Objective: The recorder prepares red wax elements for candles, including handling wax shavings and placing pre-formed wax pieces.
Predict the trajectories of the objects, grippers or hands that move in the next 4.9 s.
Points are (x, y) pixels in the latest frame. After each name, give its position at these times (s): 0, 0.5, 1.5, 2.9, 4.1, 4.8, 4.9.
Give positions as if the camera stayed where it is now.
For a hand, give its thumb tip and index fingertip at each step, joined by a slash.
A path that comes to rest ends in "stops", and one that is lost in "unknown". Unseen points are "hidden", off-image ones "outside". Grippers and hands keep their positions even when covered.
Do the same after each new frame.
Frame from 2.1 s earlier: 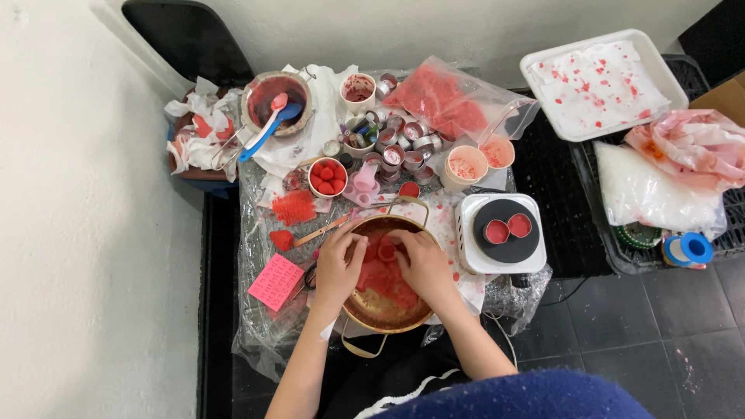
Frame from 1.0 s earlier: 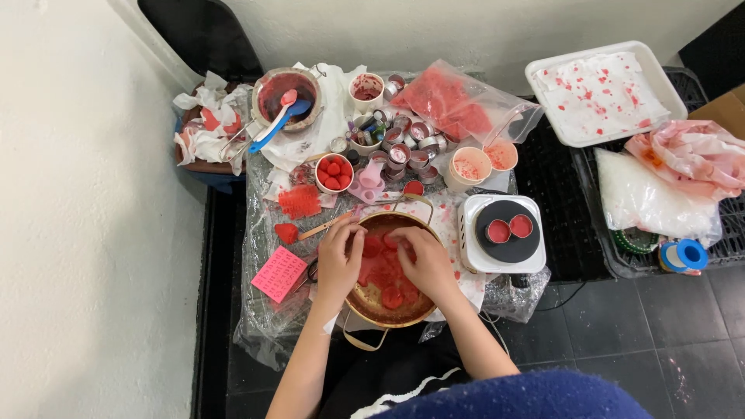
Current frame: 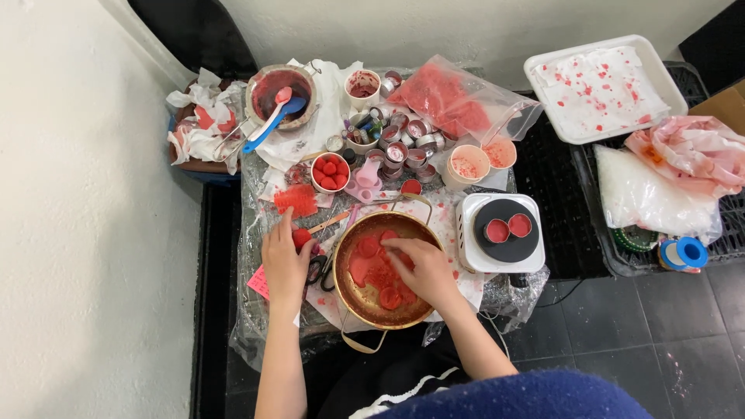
left hand: (315, 242)/(291, 209) (319, 243)/(306, 223) (420, 296)/(409, 246) (378, 273)/(367, 235) stops
right hand: (393, 255)/(386, 240) (402, 250)/(390, 229) (432, 227)/(385, 227) (450, 296)/(453, 290) (521, 287)/(526, 273) (520, 290)/(517, 288) (521, 291)/(517, 287)

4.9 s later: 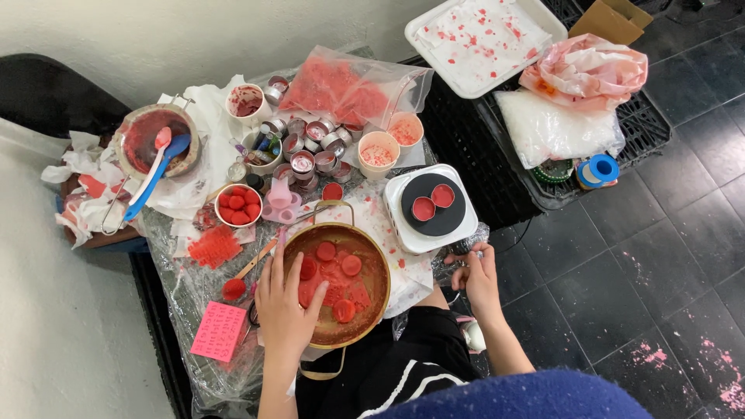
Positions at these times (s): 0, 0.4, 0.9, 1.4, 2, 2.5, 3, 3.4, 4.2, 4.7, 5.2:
pink-handled needle tool: hidden hidden hidden hidden (347, 289) (369, 268) (367, 269) (367, 274) (460, 217) (486, 204) (483, 204)
left hand: (324, 284)/(297, 254) (324, 284)/(297, 255) (307, 296)/(288, 260) (264, 263)/(258, 251) (342, 280)/(342, 276) (323, 269)/(308, 250) (327, 272)/(308, 249) (326, 272)/(307, 249) (322, 272)/(305, 247) (324, 275)/(309, 249) (323, 275)/(309, 251)
right hand: (473, 251)/(470, 249) (474, 252)/(468, 250) (387, 274)/(388, 267) (340, 300)/(344, 292) (356, 295)/(342, 274) (368, 272)/(354, 263) (367, 270)/(354, 262) (367, 275)/(356, 273) (459, 210)/(451, 216) (490, 195)/(476, 202) (485, 194)/(472, 201)

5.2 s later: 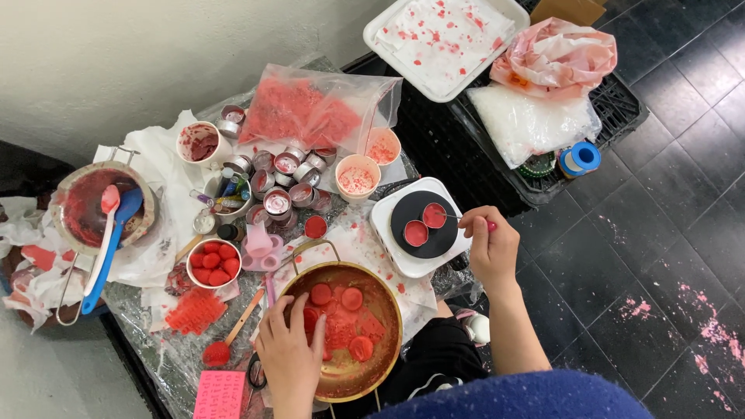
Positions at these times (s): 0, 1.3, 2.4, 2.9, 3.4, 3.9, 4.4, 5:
pink-handled needle tool: (477, 222) (480, 218) (473, 223) (473, 239) (458, 246) (454, 250) (397, 301) (388, 306)
left hand: (321, 320)/(301, 297) (324, 320)/(303, 297) (325, 320)/(303, 296) (325, 320)/(303, 297) (325, 320)/(303, 297) (325, 321)/(304, 299) (373, 316)/(369, 303) (351, 332)/(344, 329)
right hand: (479, 212)/(465, 220) (483, 210)/(468, 215) (473, 213)/(461, 222) (471, 231)/(464, 238) (450, 234)/(450, 245) (447, 237)/(445, 248) (392, 292)/(393, 296) (377, 296)/(379, 305)

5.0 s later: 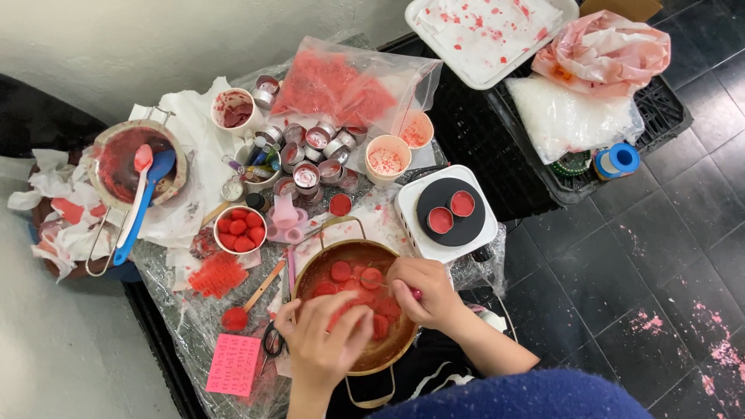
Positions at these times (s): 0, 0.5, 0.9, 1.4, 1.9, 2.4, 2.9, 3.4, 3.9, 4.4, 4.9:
pink-handled needle tool: (405, 290) (453, 263) (482, 242) (486, 236) (487, 245) (481, 243) (487, 244) (499, 237) (510, 230) (503, 220) (508, 215)
left hand: (366, 311)/(360, 307) (348, 316)/(330, 303) (376, 316)/(325, 267) (367, 302)/(325, 264) (360, 295)/(321, 265) stops
right hand: (396, 279)/(397, 288) (444, 253)/(438, 261) (483, 225)/(475, 238) (488, 217)/(478, 231) (488, 229)/(480, 240) (478, 225)/(473, 240) (487, 224)/(479, 241) (504, 218)/(489, 234) (520, 209)/(501, 225) (508, 202)/(495, 218) (517, 196)/(502, 212)

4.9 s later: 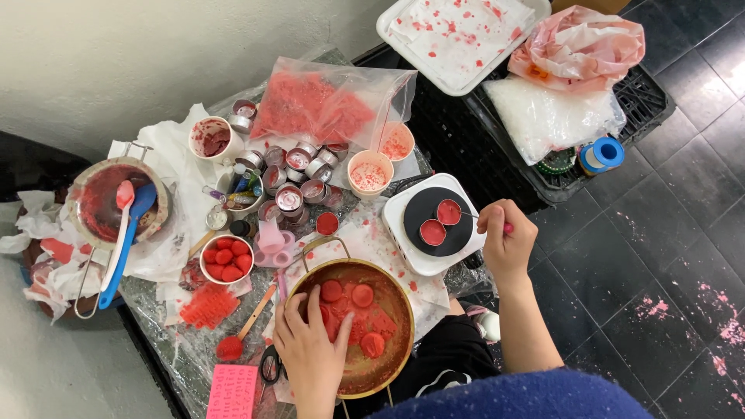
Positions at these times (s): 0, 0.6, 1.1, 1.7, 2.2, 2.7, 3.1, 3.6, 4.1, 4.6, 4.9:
pink-handled needle tool: (491, 222) (493, 220) (490, 224) (492, 233) (489, 222) (495, 233) stops
right hand: (498, 203)/(485, 219) (498, 202)/(484, 217) (495, 207)/(482, 221) (496, 216)/(483, 231) (493, 205)/(480, 219) (500, 215)/(485, 231) (485, 210)/(475, 225) (486, 218)/(477, 231) (482, 215)/(475, 226) (494, 214)/(485, 227) (490, 216)/(481, 227)

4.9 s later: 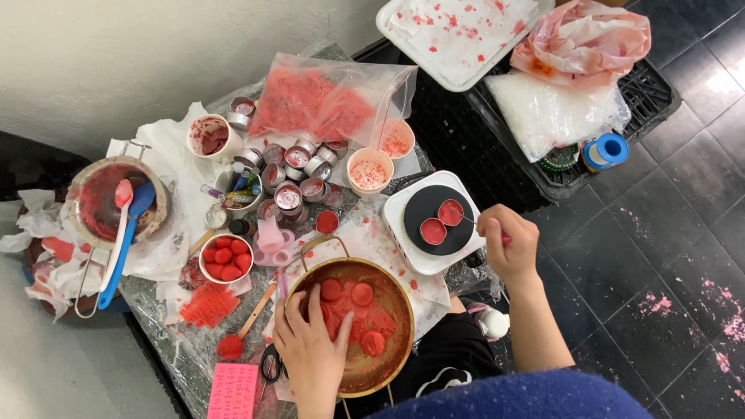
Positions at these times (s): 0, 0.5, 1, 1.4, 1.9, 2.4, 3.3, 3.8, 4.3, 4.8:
pink-handled needle tool: (490, 230) (486, 237) (495, 234) (491, 233) (491, 228) (492, 229) (489, 236) (486, 228) (492, 232) (472, 248)
right hand: (491, 214)/(483, 225) (485, 220)/(480, 233) (496, 216)/(487, 230) (492, 215)/(484, 227) (492, 210)/(483, 225) (495, 211)/(485, 224) (489, 218)/(479, 234) (485, 209)/(475, 224) (495, 212)/(481, 228) (468, 229)/(463, 245)

